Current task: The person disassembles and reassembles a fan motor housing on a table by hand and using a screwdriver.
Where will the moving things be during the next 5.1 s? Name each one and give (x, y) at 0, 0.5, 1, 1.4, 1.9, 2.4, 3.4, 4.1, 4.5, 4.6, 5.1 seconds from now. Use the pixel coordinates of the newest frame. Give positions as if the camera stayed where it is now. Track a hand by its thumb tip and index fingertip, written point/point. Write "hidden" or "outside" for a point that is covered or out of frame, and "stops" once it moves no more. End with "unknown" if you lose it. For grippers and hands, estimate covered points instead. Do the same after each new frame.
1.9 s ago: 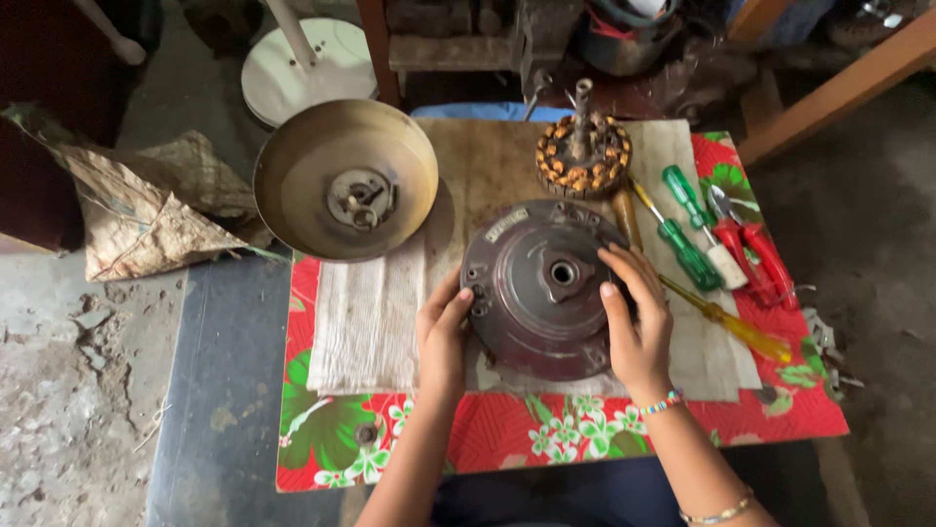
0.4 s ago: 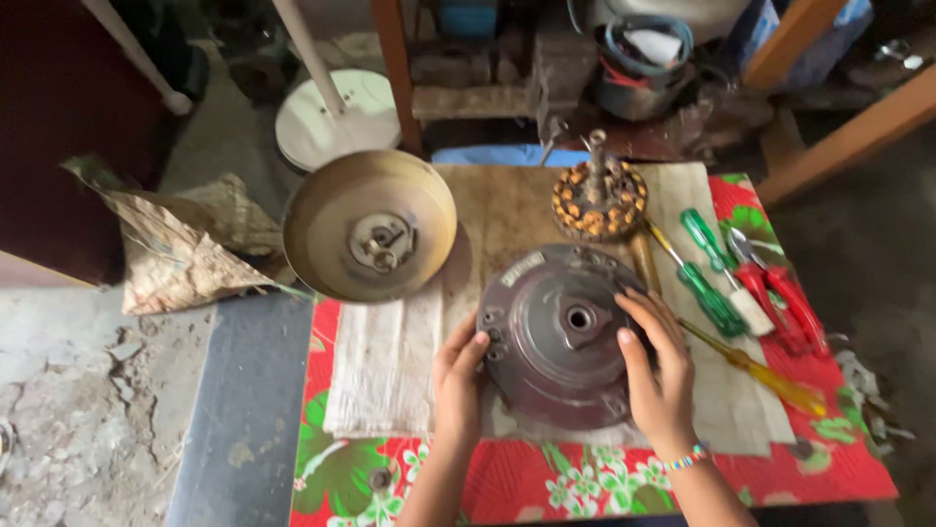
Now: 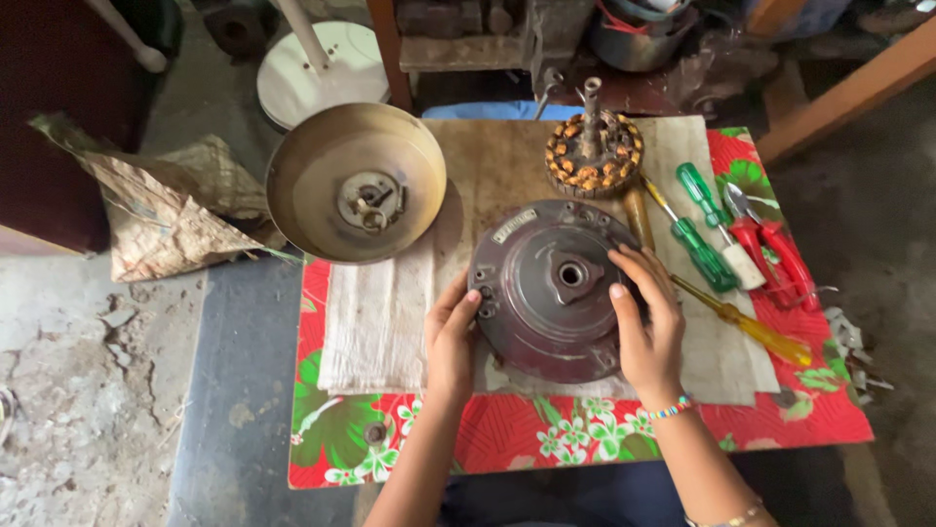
large green-handled screwdriver: (708, 205) (708, 205) (708, 205) (708, 205) (708, 205) (708, 205) (708, 205) (698, 200) (743, 157) (775, 126) (577, 198)
left hand: (474, 294)/(478, 264) (476, 293)/(479, 264) (476, 291)/(481, 262) (476, 292)/(479, 261) (474, 294)/(475, 262) (476, 292)/(474, 260) (473, 291)/(471, 258) (469, 290)/(461, 257) stops
right hand: (617, 286)/(616, 257) (619, 285)/(617, 256) (618, 285)/(616, 256) (622, 290)/(619, 261) (669, 276)/(672, 263) (672, 278)/(668, 261) (694, 263)/(685, 252) (704, 223)/(718, 206) (836, 105)/(811, 131) (747, 110)/(719, 139) (527, 210)/(511, 219)

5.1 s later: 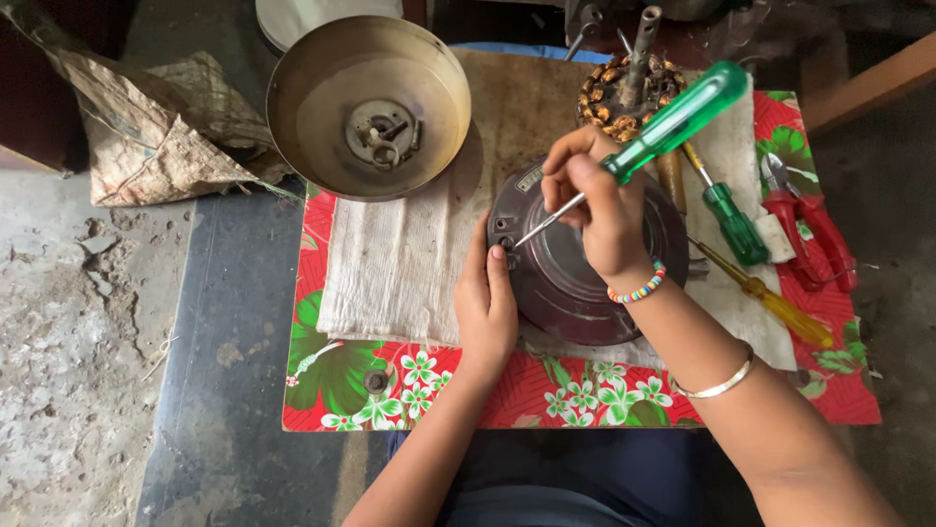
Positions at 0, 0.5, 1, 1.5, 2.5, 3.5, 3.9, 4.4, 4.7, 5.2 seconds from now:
large green-handled screwdriver: (643, 149) (625, 179) (603, 184) (613, 173) (684, 170) (694, 187) stops
right hand: (580, 159)/(556, 170) (565, 192)/(553, 166) (558, 223)/(537, 184) (566, 218)/(533, 187) (672, 191)/(681, 163) (514, 243)/(523, 237) (512, 253)/(509, 234) (519, 246)/(516, 232) (514, 249)/(521, 232) (501, 235)/(527, 234)

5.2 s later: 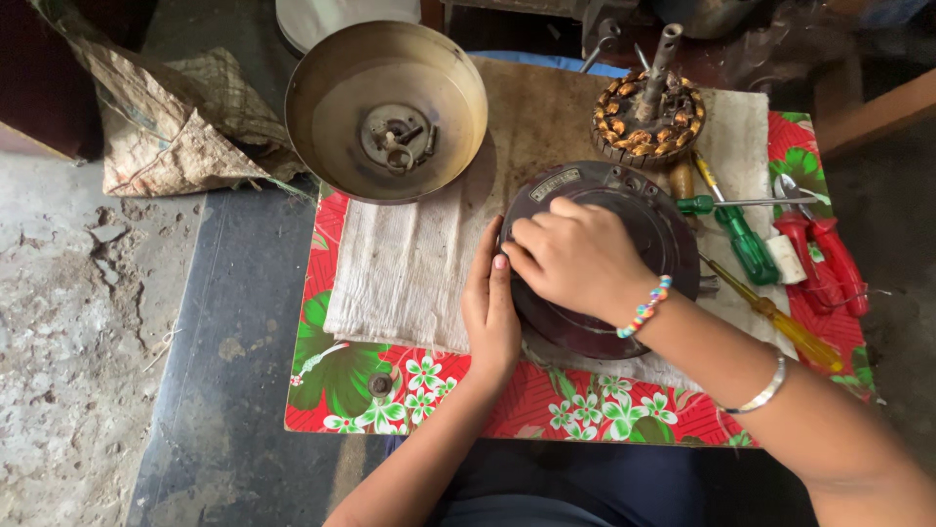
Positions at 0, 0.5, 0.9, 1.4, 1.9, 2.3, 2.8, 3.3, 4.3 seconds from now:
large green-handled screwdriver: (708, 205) (708, 205) (708, 205) (708, 205) (708, 205) (708, 205) (708, 205) (708, 205) (790, 174)
left hand: (500, 256)/(495, 220) (498, 256)/(495, 220) (497, 257)/(495, 220) (498, 258)/(494, 222) (500, 258)/(496, 221) (499, 259)/(496, 222) (509, 258)/(494, 221) (514, 247)/(501, 219) (497, 226)/(507, 229)
right hand: (511, 245)/(537, 245) (520, 259)/(527, 247) (519, 238)/(548, 235) (522, 259)/(518, 245) (512, 257)/(536, 254) (518, 258)/(540, 251) (707, 242)/(713, 217) (717, 250)/(720, 230) (709, 162)/(693, 171)

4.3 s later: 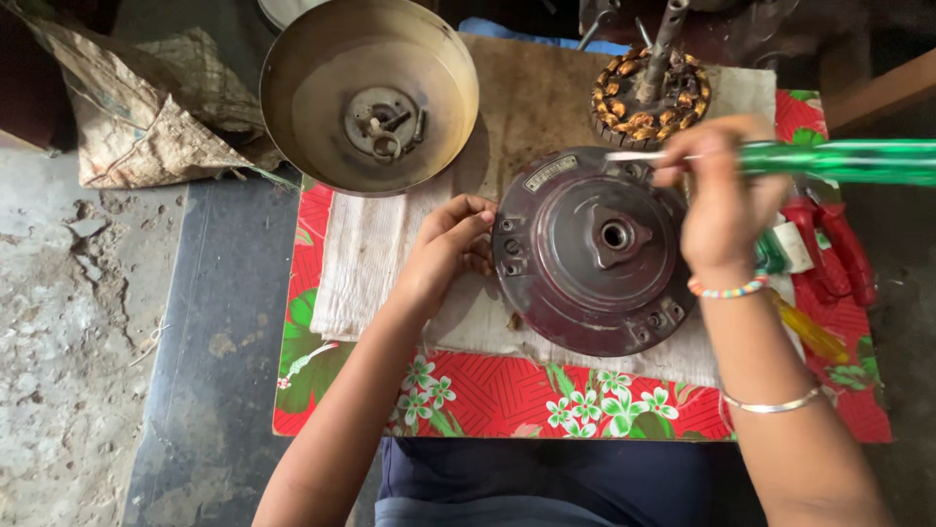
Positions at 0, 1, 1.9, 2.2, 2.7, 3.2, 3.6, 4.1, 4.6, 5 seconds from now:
large green-handled screwdriver: (797, 158) (648, 202) (639, 209) (635, 205) (614, 230) (577, 151) (596, 176) (617, 196) (583, 181) (555, 176)
left hand: (487, 215)/(498, 218) (496, 230)/(494, 216) (484, 217)/(494, 215) (485, 216)/(494, 213) (485, 213)/(491, 211) (486, 225)/(475, 188) (516, 243)/(520, 216) (513, 240)/(518, 221) (514, 247)/(499, 194) (494, 250)/(489, 188)
right hand: (710, 146)/(693, 155) (553, 202)/(550, 186) (552, 210)/(549, 202) (550, 209)/(547, 201) (538, 211)/(525, 217) (521, 171)/(505, 176) (517, 187)/(520, 157) (598, 172)/(594, 141) (527, 172)/(520, 149) (486, 189)/(483, 178)

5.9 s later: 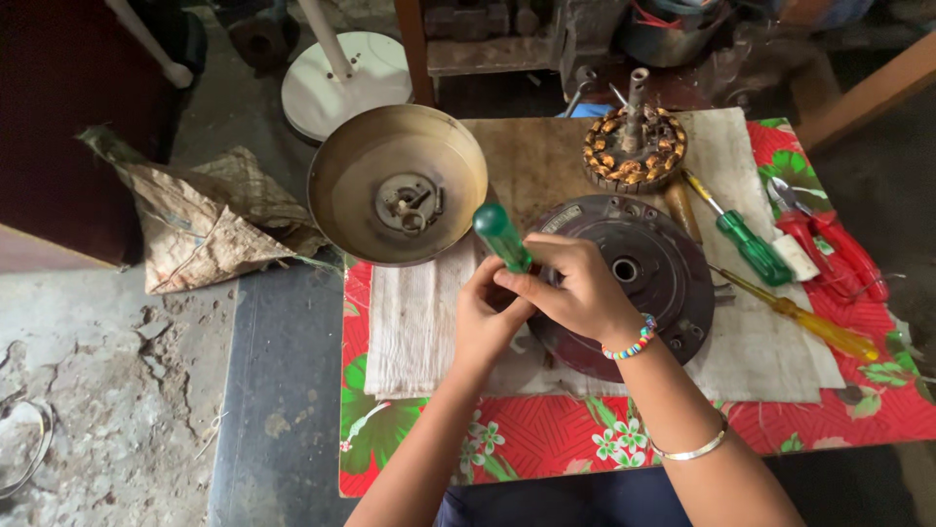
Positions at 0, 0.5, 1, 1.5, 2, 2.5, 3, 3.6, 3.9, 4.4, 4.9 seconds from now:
large green-handled screwdriver: (507, 246) (575, 206) (587, 211) (574, 222) (593, 224) (577, 214) (597, 217) (612, 213) (605, 232) (626, 243) (584, 233)
left hand: (536, 294)/(526, 258) (526, 295)/(528, 263) (516, 298)/(533, 263) (518, 302)/(535, 262) (514, 297)/(535, 261) (525, 300)/(537, 263) (545, 293)/(545, 277) (545, 292)/(542, 278) (523, 303)/(539, 276) (509, 296)/(518, 262) (510, 300)/(527, 262)
right hand: (504, 278)/(507, 269) (545, 244)/(536, 251) (553, 247)/(542, 253) (537, 256)/(541, 259) (539, 256)/(547, 265) (540, 254)/(539, 260) (553, 264)/(537, 244) (625, 209)/(622, 142) (603, 238)/(601, 189) (600, 216)/(644, 216) (576, 245)/(560, 174)

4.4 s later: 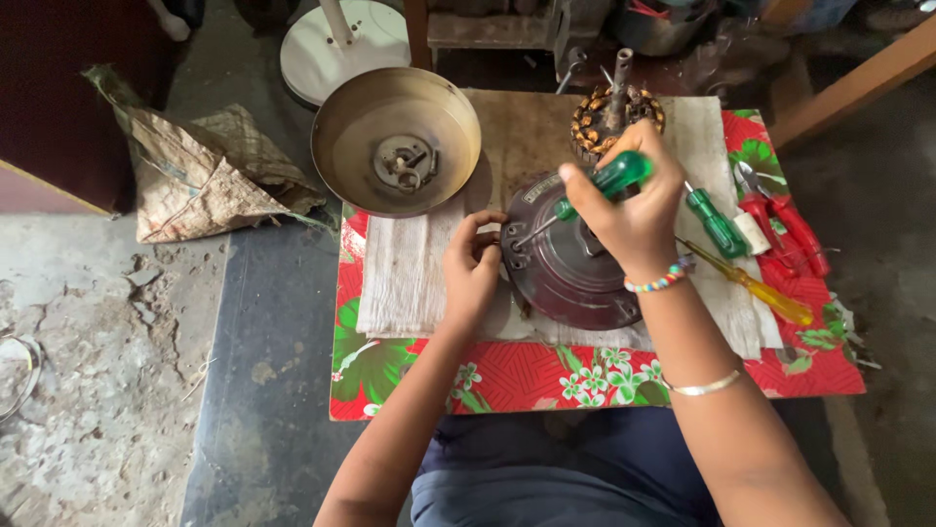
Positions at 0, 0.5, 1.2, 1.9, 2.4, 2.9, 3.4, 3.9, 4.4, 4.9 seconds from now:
large green-handled screwdriver: (591, 190) (553, 173) (577, 164) (564, 192) (576, 175) (576, 193) (541, 181) (548, 184) (584, 203) (546, 217)
right hand: (570, 165)/(607, 166) (546, 181)/(535, 121) (543, 142)/(549, 115) (524, 185)/(583, 168) (555, 160)/(553, 134) (546, 170)/(590, 147) (532, 177)/(526, 130) (535, 181)/(564, 147) (584, 199)/(583, 135) (543, 237)/(531, 198)

